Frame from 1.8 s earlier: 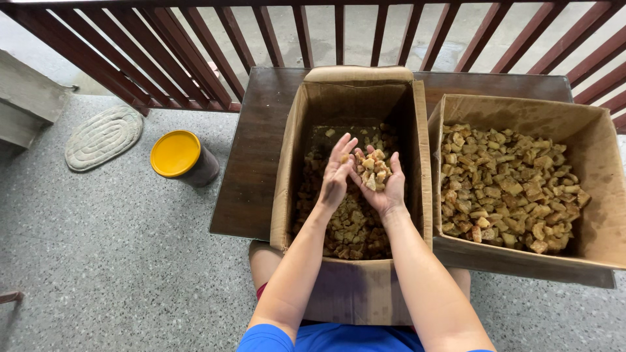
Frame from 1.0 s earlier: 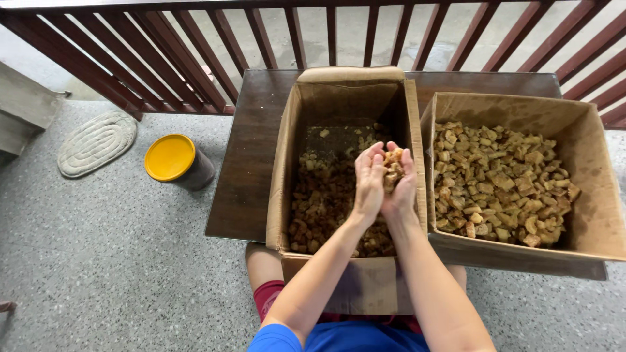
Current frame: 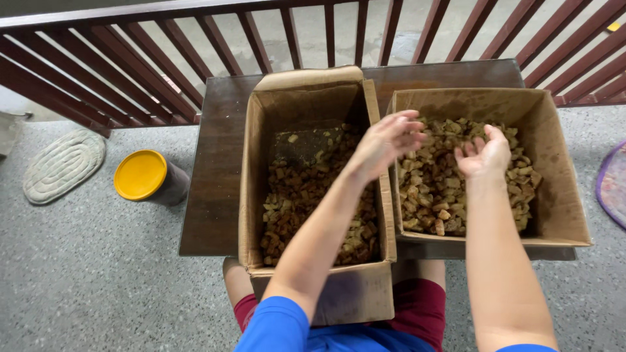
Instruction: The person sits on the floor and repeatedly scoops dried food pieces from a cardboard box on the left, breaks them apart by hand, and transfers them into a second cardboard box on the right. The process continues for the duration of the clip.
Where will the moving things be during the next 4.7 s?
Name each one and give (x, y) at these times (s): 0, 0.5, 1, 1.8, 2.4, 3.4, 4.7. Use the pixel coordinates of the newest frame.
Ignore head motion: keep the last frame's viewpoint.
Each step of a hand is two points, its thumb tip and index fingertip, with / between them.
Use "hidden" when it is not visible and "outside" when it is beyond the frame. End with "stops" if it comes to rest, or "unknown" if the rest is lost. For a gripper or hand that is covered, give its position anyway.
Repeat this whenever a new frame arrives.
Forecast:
handful of golden dried food pieces: hidden hidden hidden hidden (310, 176) (329, 187) (327, 187)
left hand: (403, 120)/(415, 114) (300, 182)/(289, 159) (318, 197)/(308, 168) (309, 212)/(309, 194) (296, 158)/(319, 155) (318, 182)/(318, 170) (306, 167)/(306, 166)
right hand: (488, 126)/(485, 127) (343, 173)/(345, 169) (346, 173)/(346, 169) (343, 169)/(343, 168) (340, 158)/(316, 162) (341, 158)/(314, 162) (319, 175)/(316, 168)

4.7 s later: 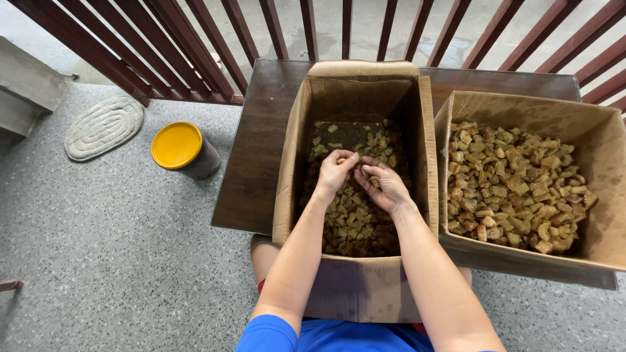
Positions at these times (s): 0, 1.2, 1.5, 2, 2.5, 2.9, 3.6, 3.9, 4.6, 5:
handful of golden dried food pieces: (373, 179) (390, 172) (392, 172) (389, 171) (374, 171) (374, 173) (369, 172) (367, 170) (370, 170) (364, 173)
left hand: (355, 156)/(353, 155) (359, 158)/(359, 154) (358, 231)/(367, 214) (346, 234)/(351, 209) (354, 171)/(364, 159) (363, 159)/(374, 153) (345, 150)/(362, 151) (340, 143)/(360, 155) (324, 144)/(343, 143) (341, 148)/(351, 148)
right hand: (367, 166)/(364, 158) (405, 151)/(390, 154) (408, 151)/(395, 154) (402, 151)/(392, 154) (410, 150)/(385, 146) (410, 151)/(378, 145) (410, 152)/(380, 150) (403, 150)/(374, 149) (404, 152)/(381, 151) (393, 154)/(368, 157)

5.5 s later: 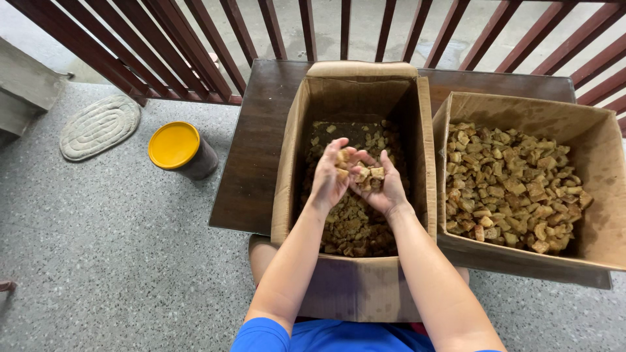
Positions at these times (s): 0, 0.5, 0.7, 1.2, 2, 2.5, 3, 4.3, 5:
handful of golden dried food pieces: (363, 173) (369, 169) (372, 176) (374, 169) (377, 168) (382, 169) (381, 168) (385, 168) (538, 191)
left hand: (335, 142)/(347, 140) (329, 143)/(348, 139) (369, 162)/(365, 142) (321, 149)/(328, 149) (381, 174)/(390, 161) (331, 153)/(336, 139) (339, 145)/(352, 147) (387, 175)/(379, 146) (530, 174)/(532, 169)
right hand: (387, 152)/(362, 155) (391, 154)/(371, 147) (381, 154)/(357, 154) (387, 152)/(373, 147) (396, 156)/(373, 153) (410, 151)/(385, 146) (409, 151)/(381, 147) (406, 153)/(381, 148) (572, 179)/(551, 164)

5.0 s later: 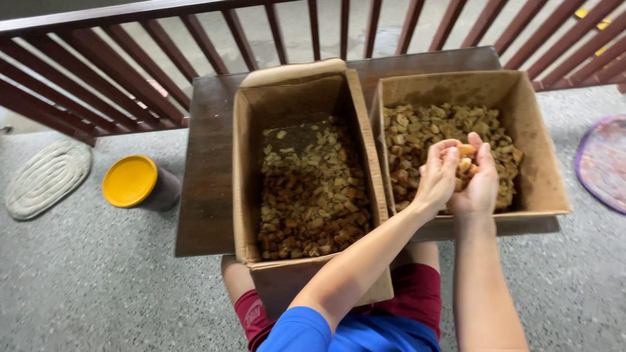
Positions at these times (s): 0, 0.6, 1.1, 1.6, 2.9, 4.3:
left hand: (452, 151)/(455, 145) (398, 140)/(411, 144) (318, 178)/(314, 152) (340, 198)/(340, 183) (280, 154)/(306, 152) (302, 167)/(301, 153)
right hand: (490, 147)/(472, 137) (524, 157)/(514, 158) (336, 148)/(336, 144) (347, 153)/(345, 155) (338, 150)/(315, 156) (324, 152)/(320, 153)

